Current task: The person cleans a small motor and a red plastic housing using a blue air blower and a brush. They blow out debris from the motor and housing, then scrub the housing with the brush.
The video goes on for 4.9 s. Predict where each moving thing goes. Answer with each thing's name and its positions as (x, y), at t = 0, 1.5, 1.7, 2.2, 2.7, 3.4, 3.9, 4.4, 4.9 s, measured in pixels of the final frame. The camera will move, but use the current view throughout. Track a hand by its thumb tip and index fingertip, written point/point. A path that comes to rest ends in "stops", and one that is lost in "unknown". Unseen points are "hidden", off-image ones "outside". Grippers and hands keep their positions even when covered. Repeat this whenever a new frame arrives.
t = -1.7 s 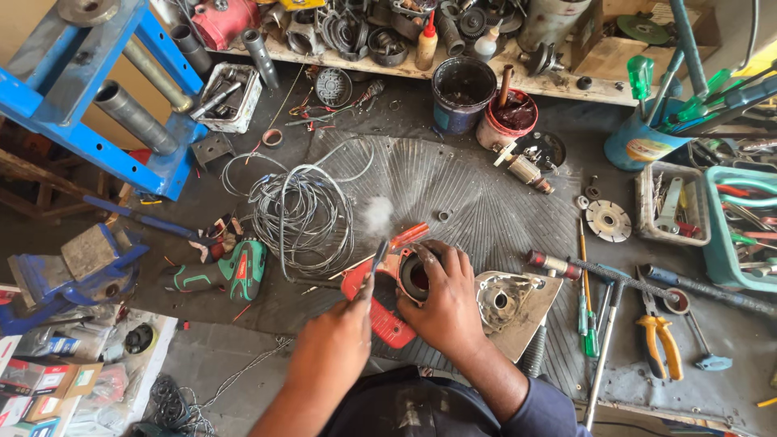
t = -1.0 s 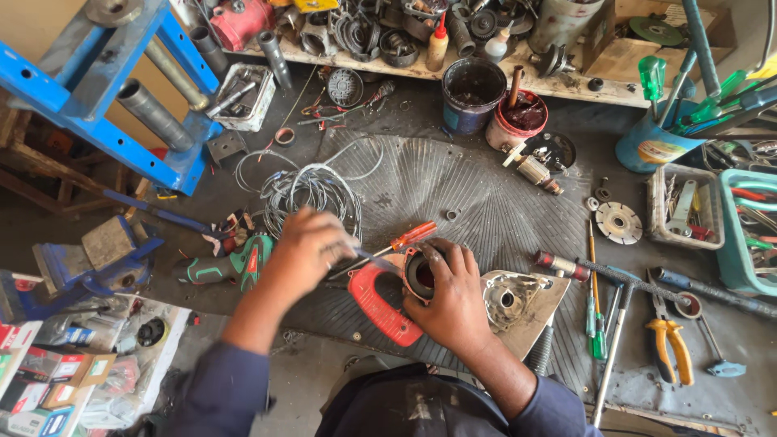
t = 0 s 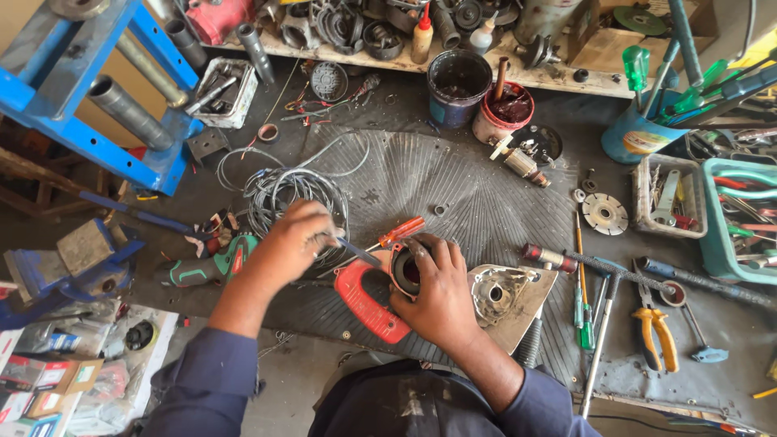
red plastic motor housing: (386, 289) (384, 289) (380, 287) (377, 283) (376, 277) (376, 275) (375, 272) (393, 282) (371, 265)
small blue brush: (350, 246) (362, 250) (361, 247) (346, 228) (366, 235) (348, 185) (324, 220) (336, 289) (327, 258)
left hand: (338, 243)/(337, 234) (349, 240)/(349, 232) (344, 235)/(345, 231) (340, 226)/(342, 223) (359, 219)/(367, 217) (344, 188)/(343, 181) (322, 229)/(323, 218) (344, 337)/(365, 304) (348, 254)/(350, 221)
right hand: (399, 292)/(410, 239) (398, 296)/(402, 242) (395, 296)/(401, 244) (396, 269)/(402, 238) (421, 270)/(444, 212) (411, 268)/(438, 214) (412, 259)/(430, 216) (451, 248)/(436, 239) (372, 288)/(408, 251)

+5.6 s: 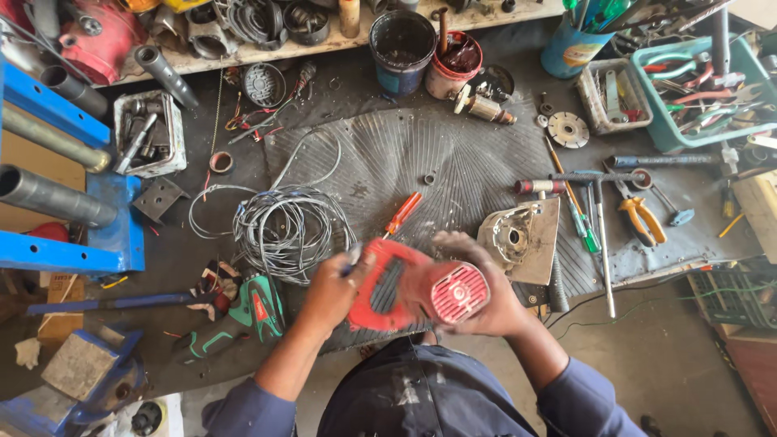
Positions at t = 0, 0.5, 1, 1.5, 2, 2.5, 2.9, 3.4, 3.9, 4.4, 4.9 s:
red plastic motor housing: (419, 288) (434, 280) (432, 270) (434, 309) (430, 275) (443, 281) stops
small blue brush: (348, 267) (292, 348) (376, 300) (412, 310) (406, 264) (401, 245) (441, 272) (448, 261) (441, 243) (439, 267) (425, 270)
left hand: (371, 258)/(366, 257) (321, 277)/(333, 261) (391, 301)/(393, 286) (408, 323)/(414, 286) (411, 276)/(400, 264) (404, 265)/(394, 244) (416, 282)/(432, 264) (421, 271)/(438, 252) (419, 259)/(428, 252) (415, 276)/(426, 263) (409, 272)/(419, 267)
right hand: (445, 330)/(460, 245) (481, 266)/(456, 253) (446, 298)/(484, 266) (420, 341)/(446, 288) (443, 324)/(448, 271) (469, 320)/(452, 265) stops

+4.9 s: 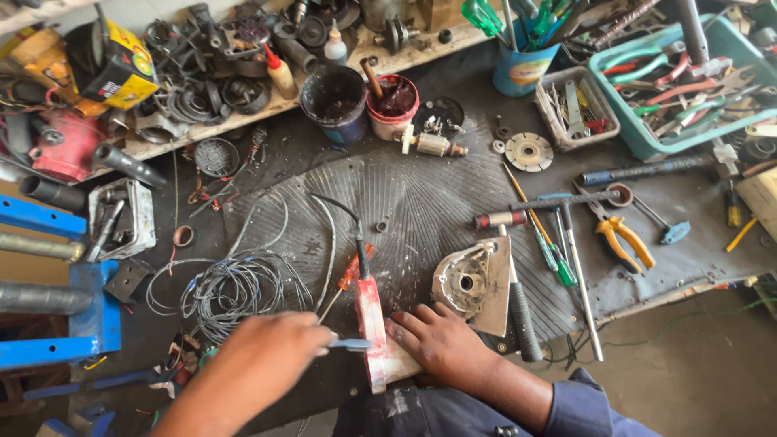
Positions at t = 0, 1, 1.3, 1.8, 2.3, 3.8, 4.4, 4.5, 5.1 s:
red plastic motor housing: (382, 341) (386, 318) (377, 318) (375, 319) (362, 332) (342, 339) (356, 342) stops
small blue brush: (342, 344) (326, 351) (357, 359) (343, 355) (353, 367) (315, 372) (306, 371) (321, 367) (337, 372)
left hand: (323, 349)/(336, 341) (318, 372)/(318, 368) (336, 374)/(336, 369) (322, 373)/(320, 364) (343, 380)/(336, 376) (323, 384)/(318, 372) (311, 391)/(306, 376) (313, 389)/(312, 371) (320, 387)/(324, 367)
right hand: (421, 383)/(390, 324) (400, 367)/(397, 304) (386, 367)/(392, 305) (384, 370)/(385, 310) (374, 377)/(372, 314) (344, 377)/(354, 321) (350, 389)/(367, 315) (352, 387)/(370, 315) (354, 386)/(374, 313)

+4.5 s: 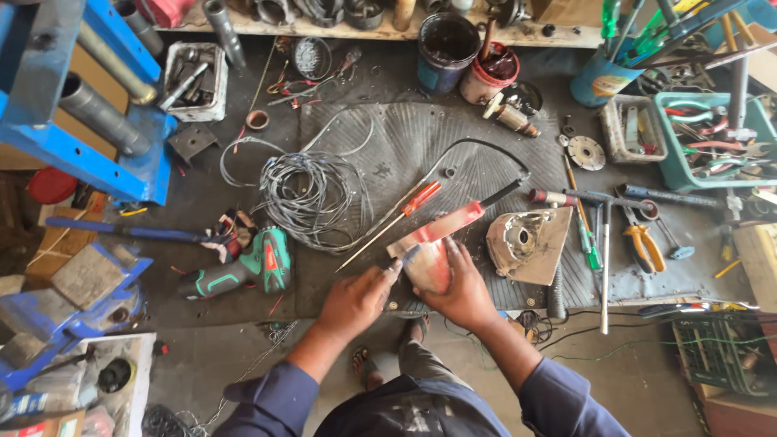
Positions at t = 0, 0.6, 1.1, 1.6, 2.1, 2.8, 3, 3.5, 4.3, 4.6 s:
red plastic motor housing: (429, 251) (434, 250) (433, 248) (431, 250) (430, 251) (434, 251) (437, 252) (445, 247) (463, 245) (461, 248)
small blue brush: (401, 261) (411, 270) (394, 250) (403, 257) (410, 264) (409, 283) (430, 295) (438, 301) (430, 245) (429, 246)
left hand: (386, 279)/(393, 262) (388, 281)/(405, 261) (391, 280)/(407, 258) (393, 281)/(409, 264) (393, 282)/(413, 264) (406, 299)/(414, 288) (405, 300)/(415, 287) (411, 312)/(430, 290) (423, 274)/(429, 261) (411, 273)/(426, 255)
right hand: (415, 290)/(448, 233) (419, 289)/(452, 232) (416, 289)/(450, 229) (416, 286)/(449, 231) (421, 294)/(446, 234) (426, 301)/(444, 237) (432, 301)/(444, 240) (461, 291)/(447, 237) (481, 275)/(460, 230) (479, 277)/(462, 229)

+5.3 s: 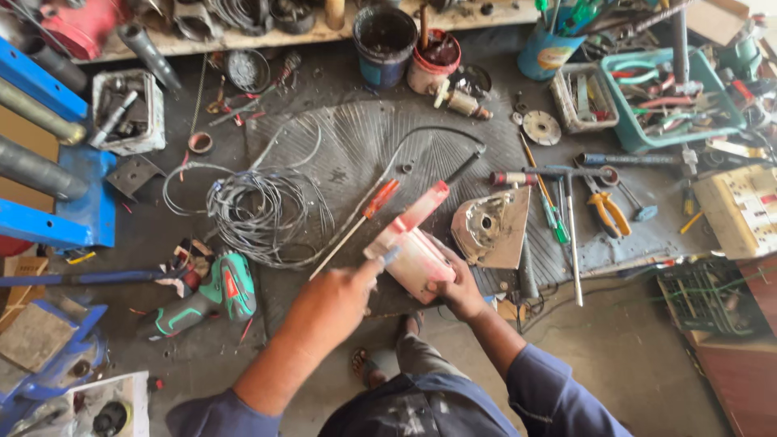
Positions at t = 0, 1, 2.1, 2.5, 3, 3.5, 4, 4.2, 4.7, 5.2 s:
red plastic motor housing: (414, 249) (419, 245) (418, 245) (428, 243) (448, 236) (440, 240) (393, 246) (390, 252) (395, 246) (398, 246)
small blue brush: (384, 259) (410, 274) (418, 275) (392, 248) (444, 274) (402, 225) (371, 287) (363, 281) (356, 247) (366, 260)
left hand: (365, 284)/(380, 259) (384, 290)/(396, 273) (389, 287)/(400, 267) (389, 284)/(397, 272) (408, 283)/(427, 265) (395, 261)/(398, 241) (375, 276)/(380, 285) (363, 273)/(368, 276) (364, 261)/(367, 265) (371, 263)/(374, 271)
right hand: (428, 282)/(417, 229) (442, 278)/(423, 230) (442, 279)/(424, 231) (457, 269)/(430, 230) (485, 248)/(443, 235) (469, 261)/(435, 232) (404, 284)/(394, 247) (396, 285)/(392, 251) (400, 276)/(397, 243) (407, 276)/(399, 244)

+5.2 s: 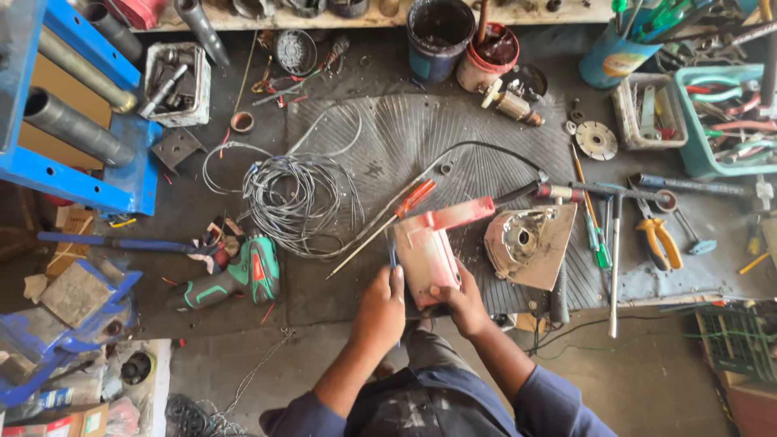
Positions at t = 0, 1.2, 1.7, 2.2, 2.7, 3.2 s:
red plastic motor housing: (429, 251) (466, 260) (466, 268) (468, 269) stops
small blue brush: (393, 261) (409, 242) (430, 266) (399, 260) (401, 240) (431, 266)
left hand: (398, 266)/(400, 273) (438, 258)/(414, 231) (397, 295)/(424, 260) (395, 290)/(418, 251) (392, 260)/(402, 238) (436, 264)/(412, 235)
right hand: (434, 285)/(429, 249) (505, 276)/(442, 256) (496, 284)/(444, 261) (498, 283)/(446, 261) (503, 278)/(449, 257) (505, 275)/(445, 265)

